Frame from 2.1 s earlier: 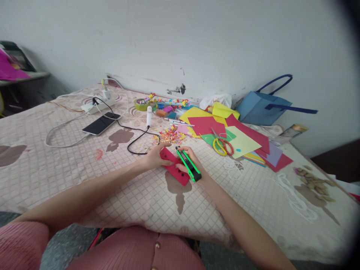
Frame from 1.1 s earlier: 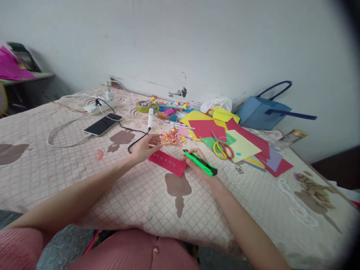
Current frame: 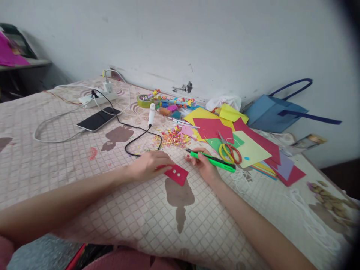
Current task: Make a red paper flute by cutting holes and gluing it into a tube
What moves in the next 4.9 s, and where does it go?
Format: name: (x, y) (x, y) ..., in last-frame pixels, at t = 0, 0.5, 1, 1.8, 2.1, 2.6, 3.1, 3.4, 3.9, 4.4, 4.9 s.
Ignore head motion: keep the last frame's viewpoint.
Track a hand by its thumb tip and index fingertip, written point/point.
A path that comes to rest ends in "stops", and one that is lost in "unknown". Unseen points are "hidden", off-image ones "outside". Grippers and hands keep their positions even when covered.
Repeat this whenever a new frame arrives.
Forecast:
red paper strip with holes: (170, 170) (169, 169) (167, 168) (167, 170) (167, 169) (167, 179) (174, 180) (173, 182) (171, 178) stops
green utility knife: (213, 160) (218, 167) (216, 172) (216, 169) (215, 169) (217, 168) (216, 172) (217, 178) (217, 187) (212, 182) (211, 181)
left hand: (171, 168)/(175, 167) (175, 182)/(183, 168) (176, 184)/(186, 173) (175, 183)/(184, 173) (176, 185)/(185, 173) (176, 197)/(184, 189) (169, 179)/(179, 173) (164, 228)/(185, 208) (155, 216)/(175, 209) (157, 225)/(179, 211) (165, 209)/(176, 187)
right hand: (197, 153)/(194, 152) (197, 164)/(197, 162) (198, 171)/(195, 167) (204, 168)/(199, 166) (204, 168)/(199, 167) (205, 167)/(199, 166) (203, 174)/(197, 170) (198, 189)/(193, 180) (194, 197)/(188, 187) (189, 191)/(184, 182) (187, 190)/(184, 182)

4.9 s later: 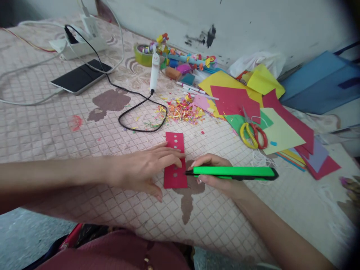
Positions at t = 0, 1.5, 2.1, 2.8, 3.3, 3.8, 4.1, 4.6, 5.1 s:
green utility knife: (232, 173) (228, 177) (226, 178) (225, 178) (228, 183) (229, 186) stops
left hand: (168, 199)/(183, 174) (172, 190)/(189, 168) (173, 190)/(189, 167) (173, 190)/(189, 168) (172, 190)/(190, 167) (170, 185)/(187, 174) (167, 185)/(188, 174) (146, 204)/(177, 194) (146, 207)/(177, 195)
right hand: (197, 178)/(193, 168) (189, 180)/(183, 177) (187, 183)/(181, 179) (187, 183)/(180, 179) (186, 187)/(180, 180) (186, 187)/(180, 182) (186, 186)/(181, 181) stops

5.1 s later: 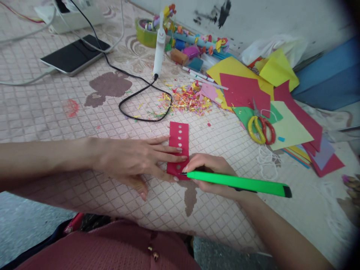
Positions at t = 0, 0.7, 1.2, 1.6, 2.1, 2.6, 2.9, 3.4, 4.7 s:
red paper strip with holes: (178, 151) (175, 150) (175, 149) (172, 150) (169, 150) (166, 152) (164, 152) (159, 158) (155, 164)
left hand: (149, 198)/(181, 188) (155, 200)/(184, 187) (153, 199)/(180, 184) (155, 201)/(181, 185) (158, 203)/(184, 185) (157, 202)/(183, 187) (157, 199)/(182, 185) (160, 202)/(183, 187) (159, 202)/(183, 184)

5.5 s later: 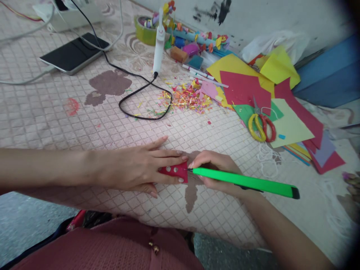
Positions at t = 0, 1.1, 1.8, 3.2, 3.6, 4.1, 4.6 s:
red paper strip with holes: (155, 170) (155, 178) (155, 181) (156, 188) stops
left hand: (158, 192)/(183, 182) (160, 188)/(185, 184) (159, 183)/(185, 181) (162, 188)/(186, 180) (159, 186)/(186, 178) (157, 189)/(185, 182) (158, 190)/(184, 181)

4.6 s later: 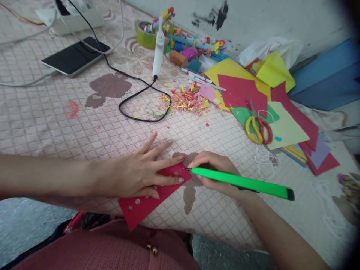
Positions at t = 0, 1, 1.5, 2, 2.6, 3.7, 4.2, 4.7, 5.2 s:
red paper strip with holes: (155, 192) (157, 196) (158, 199) (160, 199) (163, 202) (165, 203) (172, 206) stops
green utility knife: (241, 182) (240, 183) (242, 188) (241, 187) (243, 190) stops
left hand: (157, 192)/(182, 182) (158, 192)/(182, 182) (159, 199)/(183, 181) (158, 198)/(180, 184) (163, 202)/(183, 184) (156, 192)/(181, 184) (165, 198)/(183, 184) (166, 198)/(179, 182) (170, 201)/(182, 182)

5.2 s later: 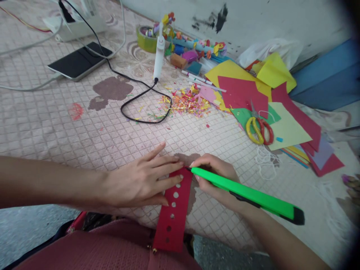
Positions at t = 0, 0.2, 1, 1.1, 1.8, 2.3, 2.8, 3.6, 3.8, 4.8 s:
red paper strip with holes: (173, 206) (175, 206) (178, 206) (178, 206) (188, 206) (188, 205) (188, 204) (188, 205) (188, 205) (194, 203)
green utility knife: (244, 192) (242, 191) (242, 188) (242, 189) (242, 187) (242, 184) (242, 186) (245, 197) (245, 195) (242, 192)
left hand: (171, 201)/(183, 183) (170, 205)/(178, 193) (157, 231)/(183, 205) (157, 232)/(183, 206) (169, 237)/(190, 204) (170, 190)/(181, 174) (182, 171)/(190, 171) (178, 173)/(188, 172) (178, 173)/(188, 172) (177, 180)/(196, 166)

